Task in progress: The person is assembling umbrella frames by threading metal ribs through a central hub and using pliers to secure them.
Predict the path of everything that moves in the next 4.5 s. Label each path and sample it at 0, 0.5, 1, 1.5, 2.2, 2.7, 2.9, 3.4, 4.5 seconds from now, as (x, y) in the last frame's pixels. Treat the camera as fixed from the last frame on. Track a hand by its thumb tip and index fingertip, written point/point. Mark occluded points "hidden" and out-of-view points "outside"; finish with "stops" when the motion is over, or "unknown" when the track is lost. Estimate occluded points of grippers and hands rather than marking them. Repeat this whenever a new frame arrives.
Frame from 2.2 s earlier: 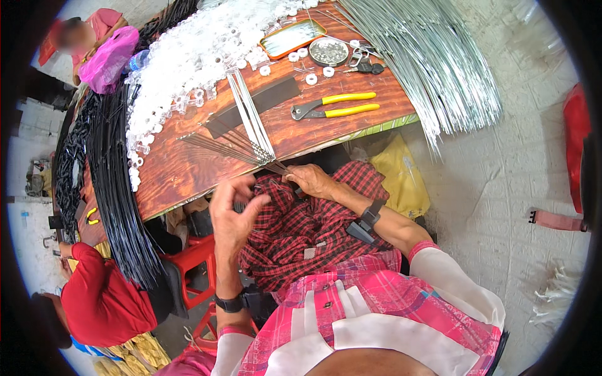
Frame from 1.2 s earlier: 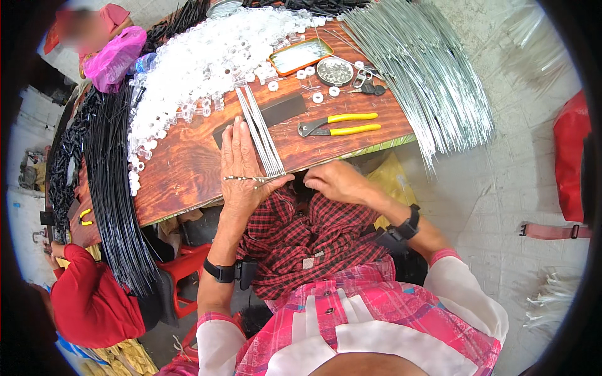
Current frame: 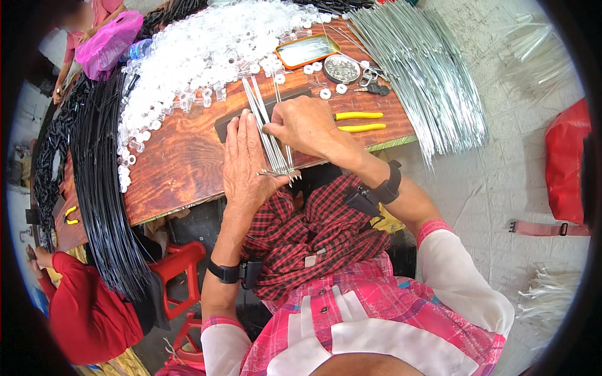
right hand: (269, 125)/(283, 125) (277, 121)/(290, 122) (258, 77)/(253, 70) (266, 77)/(253, 72) (263, 80)/(250, 72) (273, 69)/(265, 60) (298, 85)/(299, 82) (287, 117)/(287, 109) (278, 181)/(281, 168)

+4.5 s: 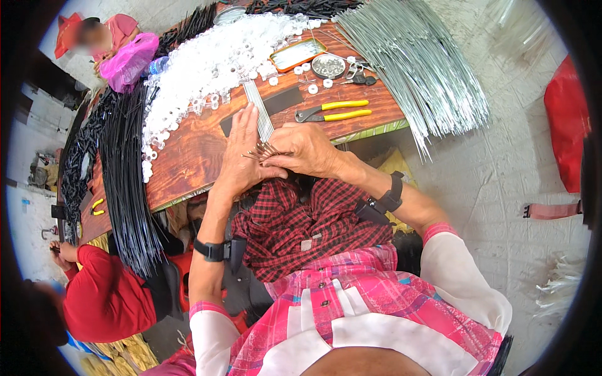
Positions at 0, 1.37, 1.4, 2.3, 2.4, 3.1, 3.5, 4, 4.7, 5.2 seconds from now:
left hand: (283, 167)/(259, 110) (253, 142)/(254, 126) (253, 142)/(253, 126) (251, 138)/(251, 119) (252, 136)/(252, 118) (258, 134)/(260, 120) (256, 130)/(257, 112) (253, 136)/(249, 111) (268, 185)/(268, 182) (218, 153)/(218, 152)
right hand: (271, 164)/(274, 153) (277, 155)/(281, 145) (277, 155)/(281, 145) (274, 154)/(276, 147) (273, 155)/(275, 148) (267, 151)/(266, 141) (266, 147)/(264, 140) (263, 147)/(271, 139) (270, 142)/(278, 137) (277, 146)/(286, 142)

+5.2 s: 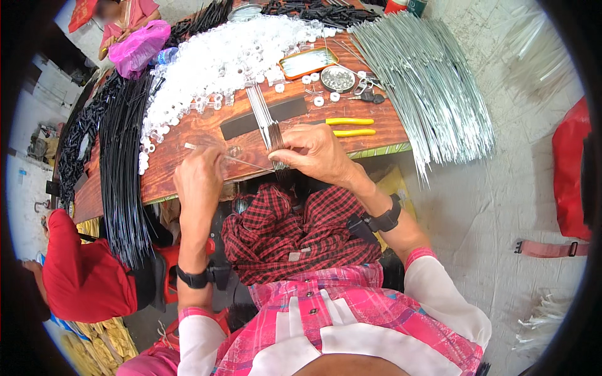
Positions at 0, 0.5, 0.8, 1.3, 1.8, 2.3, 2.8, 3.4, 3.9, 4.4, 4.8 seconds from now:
left hand: (216, 155)/(216, 154) (255, 137)/(256, 104) (254, 155)/(252, 102) (249, 129)/(249, 113) (250, 131)/(254, 117) (253, 131)/(255, 112) (255, 130)/(258, 116) (250, 125)/(250, 110) (250, 126)/(251, 113) stops
right hand: (276, 157)/(285, 154) (273, 152)/(282, 147) (274, 152)/(282, 146) (262, 152)/(265, 144) (264, 151)/(262, 143) (265, 151)/(271, 147) (266, 153)/(266, 148) (268, 150)/(268, 142) (268, 149)/(270, 144) (269, 149)/(271, 144) (298, 80)/(297, 80)

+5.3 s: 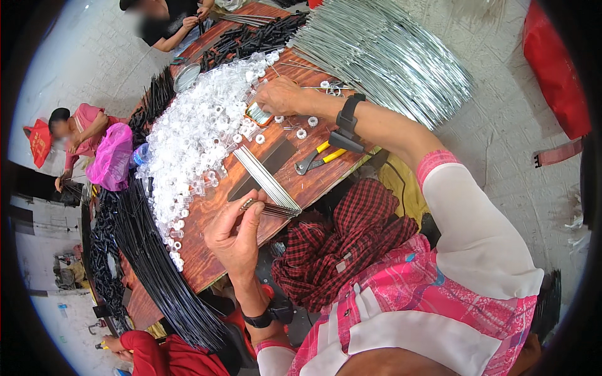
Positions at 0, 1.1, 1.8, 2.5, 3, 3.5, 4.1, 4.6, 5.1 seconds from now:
bundle of hinged metal umbrella ribs: (275, 190) (268, 196) (270, 201) (272, 202) (275, 204) (265, 194) (259, 186) (258, 185) (283, 195)
thin metal threading wire: hidden (270, 184) (268, 185) (267, 192) (266, 196) (265, 201) (262, 220) (263, 224) (292, 217)
left hand: (258, 205)/(251, 192) (265, 198)/(261, 185) (266, 199)/(263, 188) (269, 200)/(270, 189) (273, 203)/(273, 184) (298, 195)/(298, 187) (312, 214)/(300, 190) (309, 207)/(283, 179) (306, 214)/(280, 182)
right hand: (266, 108)/(266, 106) (280, 180)/(270, 179) (275, 181)/(267, 181) (279, 192)/(267, 184) (280, 193)/(267, 187) (273, 201)/(268, 189) (270, 221)/(265, 211) (272, 224)/(263, 216) (250, 195)/(237, 176)

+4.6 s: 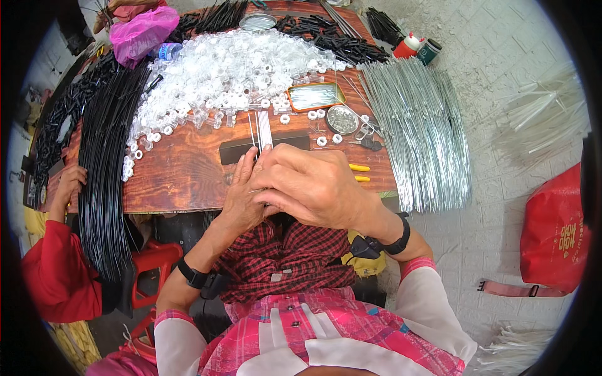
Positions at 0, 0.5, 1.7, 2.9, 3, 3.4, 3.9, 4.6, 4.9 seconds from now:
bundle of hinged metal umbrella ribs: (262, 155) (269, 180) (268, 191) stops
thin metal threading wire: (259, 192) (263, 203) (269, 231) (281, 241) (280, 241) (282, 240) (284, 243) stops
thin metal threading wire: hidden hidden (308, 100) (270, 114) stops
right hand: (266, 197)/(265, 185) (278, 157)/(276, 132) (314, 98)/(316, 97) (289, 117)/(273, 113) (287, 117)/(272, 114) (284, 117)/(273, 112) (282, 117)/(275, 114) (284, 116)/(273, 112) (279, 114)/(272, 111)

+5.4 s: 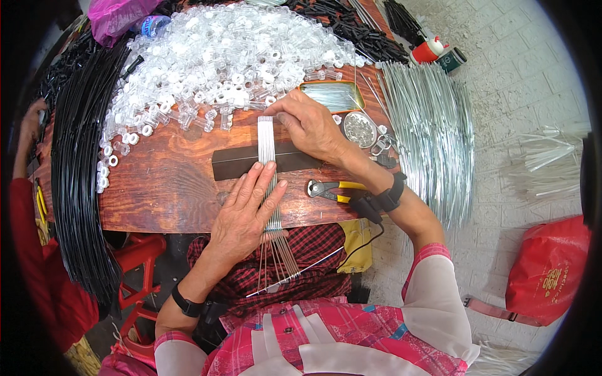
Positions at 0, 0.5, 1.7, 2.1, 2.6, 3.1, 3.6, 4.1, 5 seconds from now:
bundle of hinged metal umbrella ribs: (273, 209) (273, 208) (259, 199) (268, 198) (262, 190) (290, 190) (315, 213) (291, 203) (279, 197)
thin metal threading wire: (294, 274) (296, 276) (252, 192) (259, 198) (254, 168) (288, 117) (345, 111) hidden hidden
left hand: (284, 232)/(285, 182) (284, 231)/(283, 181) (273, 202)/(287, 177) (272, 223)/(292, 180) (259, 186)/(279, 156) (272, 172)/(289, 158) (292, 265)/(299, 260) (284, 255)/(293, 253) (293, 257)/(292, 255)
right hand: (283, 116)/(271, 112) (281, 115)/(269, 112) (266, 234)/(262, 219) (268, 232)/(262, 223) (265, 222)/(260, 218) (301, 231)/(290, 223) (327, 253)/(311, 246) (298, 226)/(291, 221) (290, 232)/(273, 227)

